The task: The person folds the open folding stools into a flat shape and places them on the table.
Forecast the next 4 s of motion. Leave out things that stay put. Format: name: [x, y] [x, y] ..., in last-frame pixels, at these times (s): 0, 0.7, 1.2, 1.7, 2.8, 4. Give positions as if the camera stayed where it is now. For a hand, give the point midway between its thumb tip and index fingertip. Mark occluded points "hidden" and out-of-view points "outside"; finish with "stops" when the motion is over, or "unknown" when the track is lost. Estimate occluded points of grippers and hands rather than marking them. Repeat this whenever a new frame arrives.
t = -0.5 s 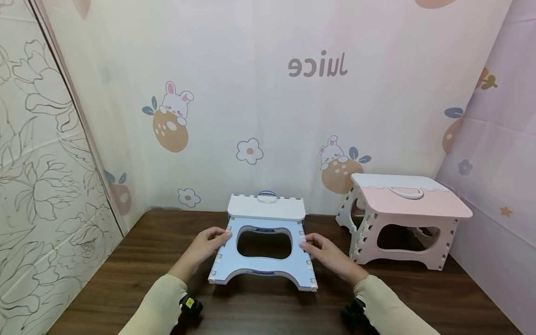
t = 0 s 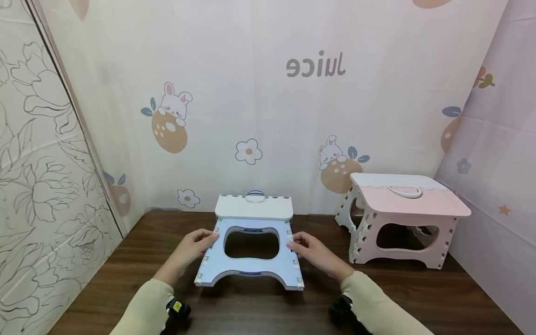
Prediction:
blue and white folding stool: [252, 237] [239, 240] [229, 241] [223, 242] [209, 243] [192, 248]
left hand: [224, 236] [211, 239] [200, 240] [194, 242] [181, 243] [162, 244]
right hand: [297, 243] [283, 247] [273, 247] [267, 248] [253, 249] [235, 253]

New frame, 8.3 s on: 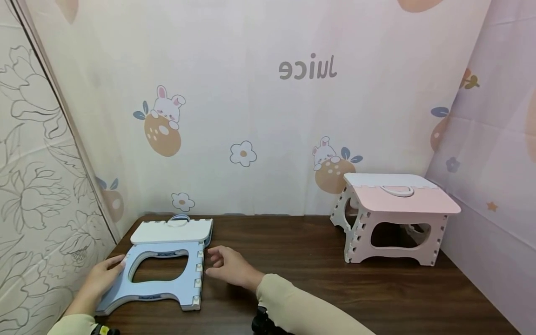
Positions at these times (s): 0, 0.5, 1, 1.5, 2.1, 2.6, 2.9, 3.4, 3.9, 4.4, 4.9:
left hand: [128, 259] [130, 254] [149, 246] [171, 244] [199, 244] [213, 243] [221, 244] [239, 244] [252, 243] [259, 242] [273, 237]
right hand: [214, 264] [223, 264] [235, 261] [246, 261] [264, 255] [275, 255] [281, 254] [295, 253] [304, 254] [311, 253] [322, 250]

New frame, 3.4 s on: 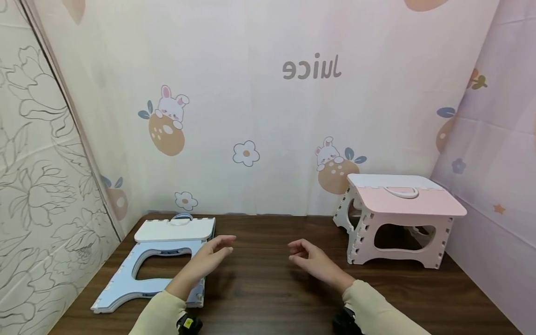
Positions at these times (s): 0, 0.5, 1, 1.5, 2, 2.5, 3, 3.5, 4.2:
left hand: [241, 244] [254, 243] [261, 241] [275, 238] [288, 236] [303, 231] [316, 232] [328, 232] [345, 228]
right hand: [297, 253] [307, 255] [313, 254] [324, 251] [336, 247] [352, 241] [366, 238] [393, 230] [426, 225]

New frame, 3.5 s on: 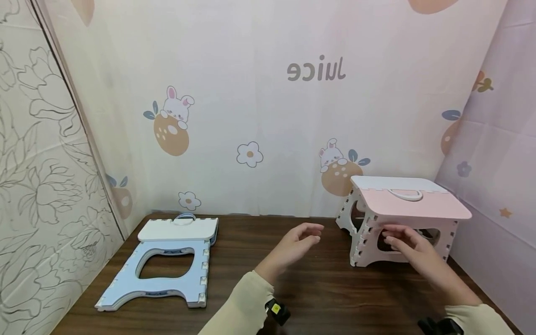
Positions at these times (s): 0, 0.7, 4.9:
left hand: [331, 234] [349, 229] [386, 213]
right hand: [396, 233] [431, 228] unknown

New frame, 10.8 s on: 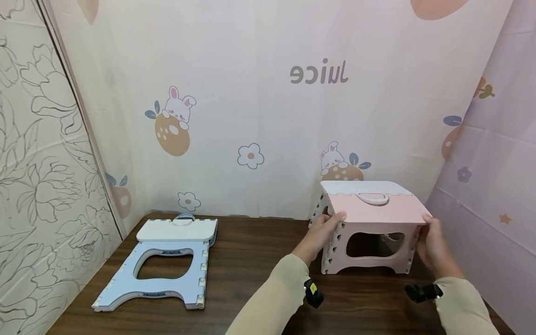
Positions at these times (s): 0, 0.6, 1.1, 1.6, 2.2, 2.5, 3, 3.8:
pink and white folding stool: [372, 224] [365, 224] [360, 223] [356, 224] [350, 223] [348, 223] [342, 223] [333, 222]
left hand: [348, 219] [343, 220] [337, 219] [332, 218] [327, 218] [324, 218] [319, 217] [308, 214]

